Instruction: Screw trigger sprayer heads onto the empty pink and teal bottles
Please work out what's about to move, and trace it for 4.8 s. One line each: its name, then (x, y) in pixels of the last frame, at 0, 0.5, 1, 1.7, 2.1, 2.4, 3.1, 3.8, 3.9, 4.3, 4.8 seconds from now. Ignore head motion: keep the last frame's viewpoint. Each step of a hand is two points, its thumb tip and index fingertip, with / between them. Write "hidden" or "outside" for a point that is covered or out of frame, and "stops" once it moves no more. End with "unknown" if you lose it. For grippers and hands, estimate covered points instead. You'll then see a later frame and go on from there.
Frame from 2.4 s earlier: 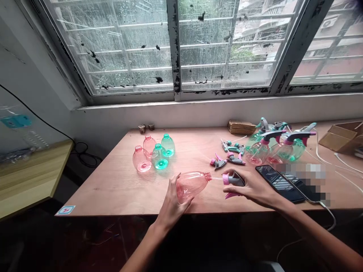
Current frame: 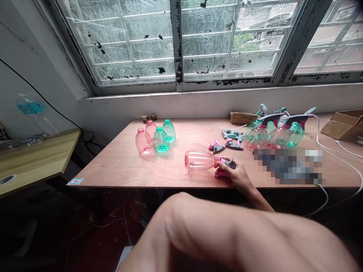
right hand: (219, 163)/(217, 162) (219, 163)/(217, 162) (216, 160)/(215, 157) (213, 170)/(214, 164) stops

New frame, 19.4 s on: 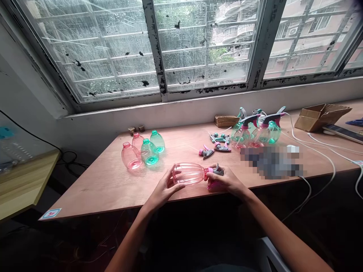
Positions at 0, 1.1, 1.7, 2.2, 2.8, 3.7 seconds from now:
pink translucent bottle: (189, 174) (189, 173) (189, 173) (188, 175) (181, 185) (176, 192)
gray and pink trigger sprayer head: (216, 173) (216, 173) (216, 174) (215, 175) (211, 196) (202, 199)
left hand: (184, 185)/(178, 162) (184, 188)/(175, 161) (185, 190)/(174, 160) (184, 187)/(174, 160) (159, 175)/(174, 165) (160, 182)/(168, 172)
right hand: (208, 174)/(209, 173) (209, 173)/(209, 172) (208, 174)/(208, 177) (207, 176)/(207, 178) (203, 201)/(203, 189) (205, 184)/(202, 200)

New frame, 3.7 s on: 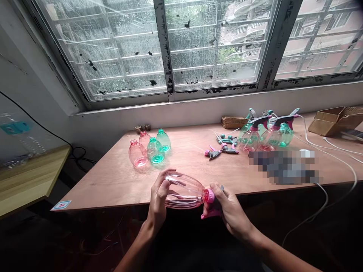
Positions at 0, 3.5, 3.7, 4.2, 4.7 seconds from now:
pink translucent bottle: (184, 191) (240, 148) stops
gray and pink trigger sprayer head: (213, 199) (249, 129) stops
pink translucent bottle: (137, 154) (137, 154) (139, 160) (177, 173) (180, 163)
gray and pink trigger sprayer head: (213, 154) (213, 154) (213, 154) (222, 164) (231, 167)
left hand: (168, 180)/(176, 171) (148, 150)/(135, 138) (150, 159)/(133, 140) (184, 188)/(173, 168) (168, 165)/(167, 159)
right hand: (213, 184)/(210, 201) (221, 171)/(211, 159) (209, 161)/(207, 149) (218, 162)/(217, 157) (231, 157)/(224, 156)

